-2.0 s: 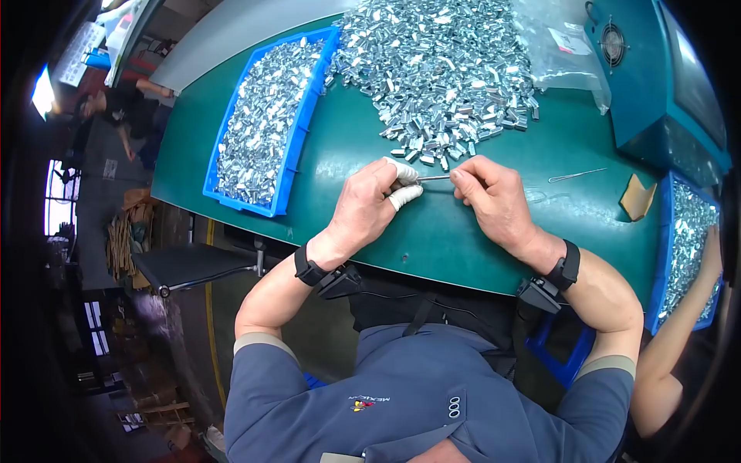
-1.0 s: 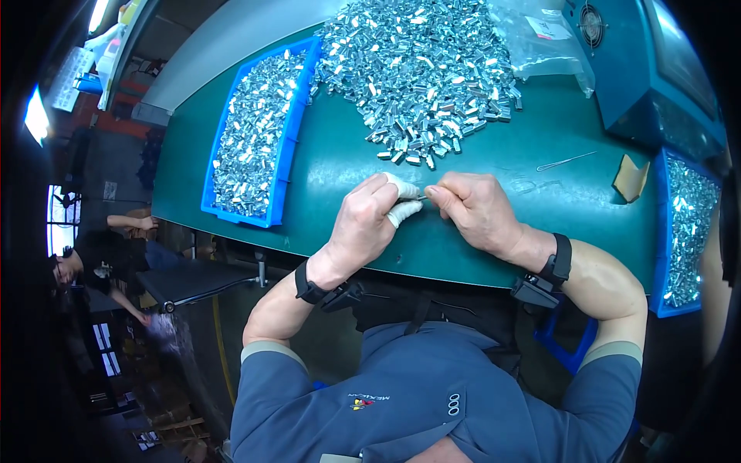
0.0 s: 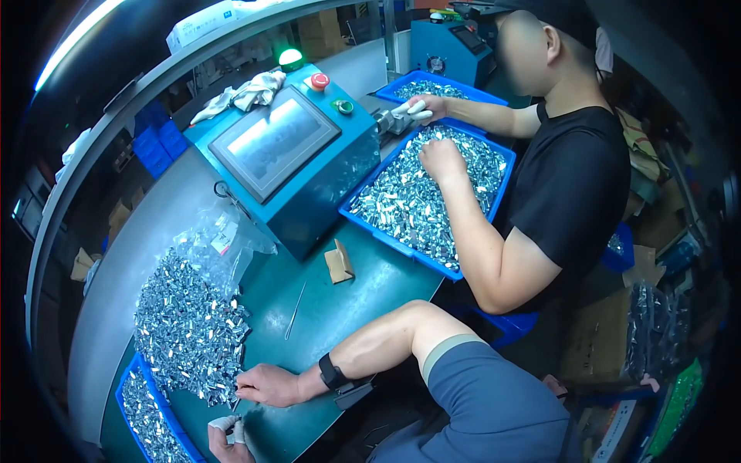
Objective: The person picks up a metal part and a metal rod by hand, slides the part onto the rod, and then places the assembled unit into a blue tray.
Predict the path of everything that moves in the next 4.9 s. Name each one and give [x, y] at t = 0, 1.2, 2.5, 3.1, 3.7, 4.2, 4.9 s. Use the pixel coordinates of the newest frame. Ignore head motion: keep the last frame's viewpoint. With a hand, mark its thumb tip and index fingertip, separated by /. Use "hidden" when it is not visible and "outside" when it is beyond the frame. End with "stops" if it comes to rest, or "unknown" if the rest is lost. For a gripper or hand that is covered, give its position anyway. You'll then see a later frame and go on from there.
thin metal rod: [236, 403] [246, 395] [256, 419] hidden hidden hidden hidden
small silver metal part: hidden [243, 405] [256, 423] stops
left hand: [240, 424]/[234, 419] [247, 410]/[239, 402] [259, 425]/[257, 422] stops
right hand: [240, 396]/[248, 393] [246, 386]/[249, 388] [251, 412]/[264, 408] [250, 414]/[257, 410] [250, 415]/[261, 410] [252, 417]/[268, 410] [251, 415]/[268, 408]

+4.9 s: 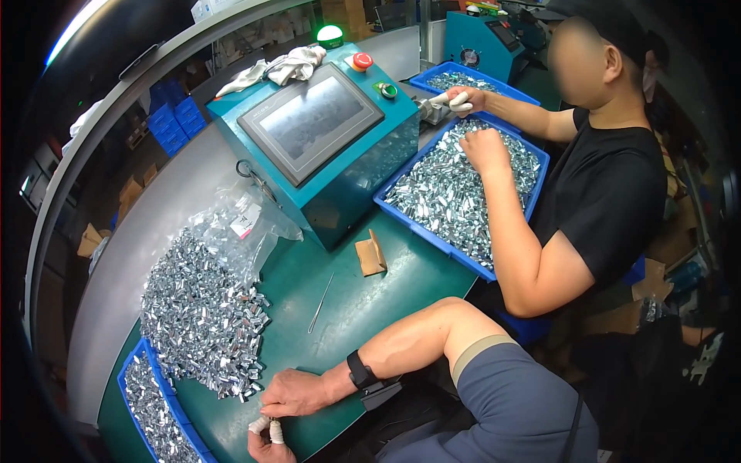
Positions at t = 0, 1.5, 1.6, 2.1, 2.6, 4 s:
thin metal rod: hidden [251, 385] [251, 387] [262, 391] [263, 401] [251, 385]
small silver metal part: hidden [243, 396] [243, 397] [261, 393] [261, 403] hidden
left hand: [275, 423]/[269, 418] [247, 402]/[237, 396] [249, 403]/[239, 397] [264, 397]/[255, 393] [265, 407]/[256, 402] [246, 398]/[237, 393]
right hand: [267, 412]/[284, 405] [259, 374]/[267, 377] [258, 375]/[266, 378] [261, 382]/[273, 386] [262, 393]/[279, 396] [259, 375]/[263, 376]

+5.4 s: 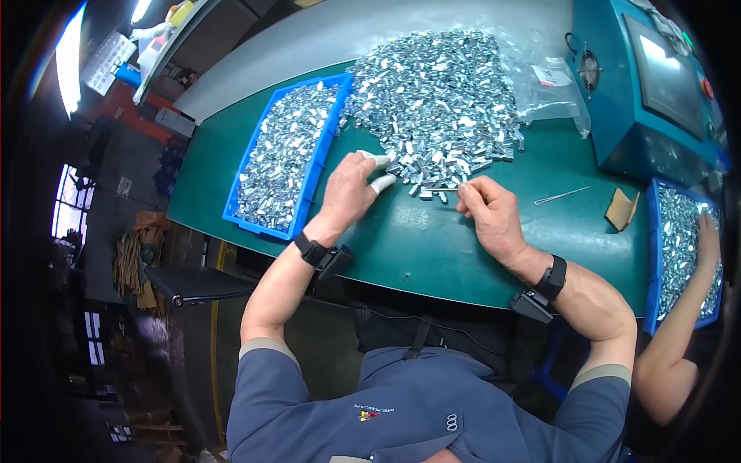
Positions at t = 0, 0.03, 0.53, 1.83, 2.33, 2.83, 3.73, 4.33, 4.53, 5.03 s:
thin metal rod: [441, 190] [441, 188] [442, 194] [447, 189] [448, 190] [444, 193] [433, 207] [427, 212] [423, 218] hidden
small silver metal part: [391, 169] [395, 168] [429, 195] hidden hidden hidden hidden hidden hidden hidden
small silver metal part: hidden hidden hidden hidden [387, 171] [361, 190] stops
small silver metal part: hidden hidden hidden hidden hidden hidden [413, 211] [410, 217] [405, 223] [406, 225]
left hand: [378, 172]/[374, 155] [386, 176]/[382, 159] [422, 202]/[423, 191] [317, 152]/[316, 134] [381, 179]/[382, 169] [363, 212]/[358, 198] [402, 216]/[415, 202] [407, 218]/[411, 214] [406, 225]/[409, 221] [410, 226]/[412, 221]
right hand: [462, 185]/[460, 201] [462, 186]/[459, 199] [460, 188]/[457, 199] [468, 177]/[463, 199] [465, 180]/[462, 201] [462, 184]/[460, 204] [448, 202]/[451, 212] [438, 206]/[438, 214] [433, 210]/[436, 225] [420, 219]/[431, 229]

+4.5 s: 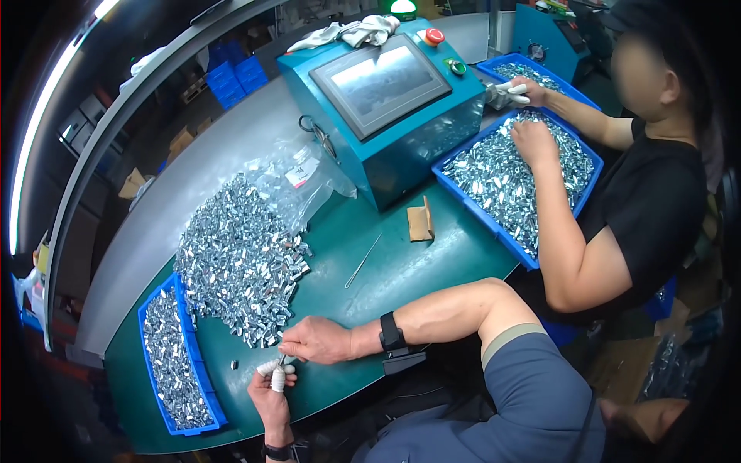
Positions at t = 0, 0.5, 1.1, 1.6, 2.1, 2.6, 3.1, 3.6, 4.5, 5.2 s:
thin metal rod: [282, 358] hidden hidden hidden hidden [289, 368] [295, 363] [280, 341] [290, 349] [291, 353]
small silver metal part: [234, 365] [234, 365] [234, 365] [234, 365] [234, 365] [234, 365] [234, 365] [234, 365] [279, 355] [281, 359]
small silver metal part: [279, 366] [281, 367] [285, 364] [284, 367] [286, 372] [288, 378] [290, 370] hidden hidden hidden
left hand: [281, 367]/[281, 363] [283, 366]/[283, 361] [285, 369]/[283, 363] [284, 371]/[285, 366] [287, 375]/[285, 367] [290, 380]/[286, 370] [294, 370]/[287, 363] [230, 367]/[218, 358] [284, 360]/[278, 350] [284, 363]/[279, 356]
right hand: [283, 348]/[297, 354] [281, 360]/[298, 359] [284, 357]/[299, 357] [283, 359]/[301, 358] [292, 365]/[306, 363] [292, 372]/[301, 367] [291, 350]/[314, 359] [290, 331]/[300, 338] [296, 341]/[305, 342] [291, 344]/[310, 353]

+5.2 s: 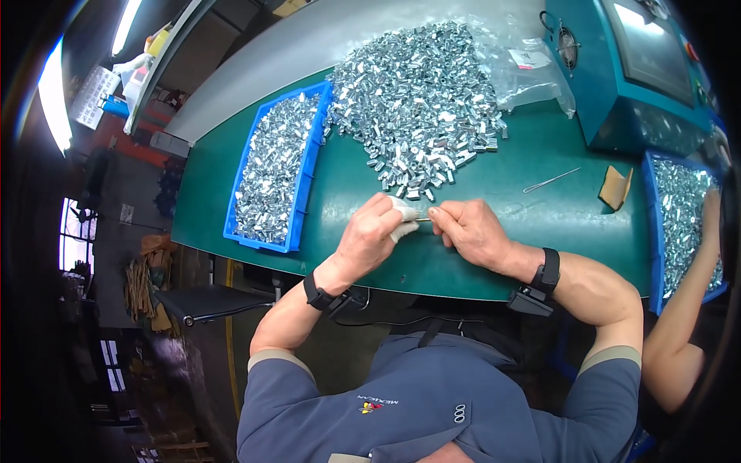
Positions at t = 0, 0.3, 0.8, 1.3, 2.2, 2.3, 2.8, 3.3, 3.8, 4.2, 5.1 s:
thin metal rod: [424, 220] [415, 208] [417, 209] [417, 203] [425, 203] [425, 202] [431, 215] [430, 213] [423, 198] [424, 202] [429, 193]
small silver metal part: hidden hidden [374, 165] [399, 184] [408, 205] [409, 206] [424, 219] [422, 214] hidden hidden hidden
left hand: [407, 225]/[410, 215] [296, 168]/[292, 157] [369, 172]/[369, 162] [392, 186]/[395, 176] [401, 208]/[404, 199] [405, 210]/[407, 201] [420, 223]/[422, 212] [416, 217]/[417, 209] [276, 144]/[267, 132] [373, 117]/[367, 104] [408, 192]/[414, 188]
right hand: [433, 210]/[442, 231] [435, 198]/[442, 223] [435, 201]/[442, 223] [436, 202]/[439, 212] [442, 197]/[443, 208] [441, 199]/[443, 210] [436, 204]/[444, 225] [436, 201]/[443, 222] [443, 186]/[445, 208] [443, 190]/[446, 212] [445, 189]/[443, 201]

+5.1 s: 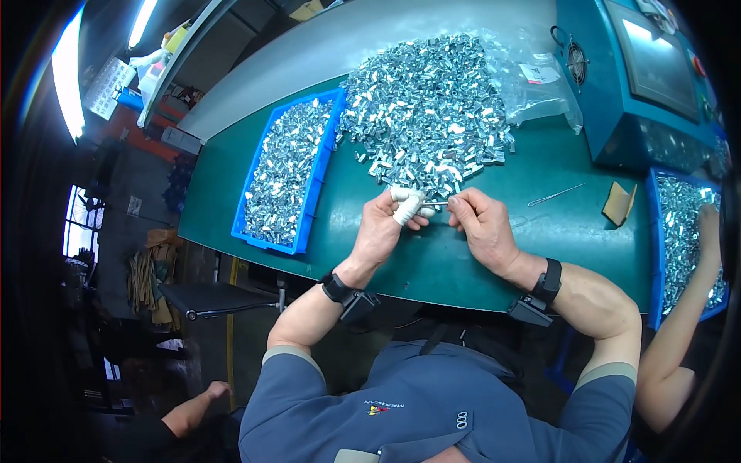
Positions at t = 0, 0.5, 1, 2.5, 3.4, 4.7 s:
thin metal rod: [437, 204] [434, 218] [438, 221] [442, 203] [449, 200] [451, 202]
small silver metal part: [420, 204] [426, 220] [430, 223] hidden hidden hidden
left hand: [416, 201]/[423, 198] [423, 224]/[431, 213] [425, 229]/[431, 216] [283, 169]/[277, 165] [375, 152]/[369, 150] [430, 200]/[431, 201]
right hand: [452, 200]/[450, 212] [442, 212]/[447, 230] [447, 215]/[450, 220] [457, 193]/[464, 217] [464, 188]/[472, 211] [461, 195]/[463, 208]

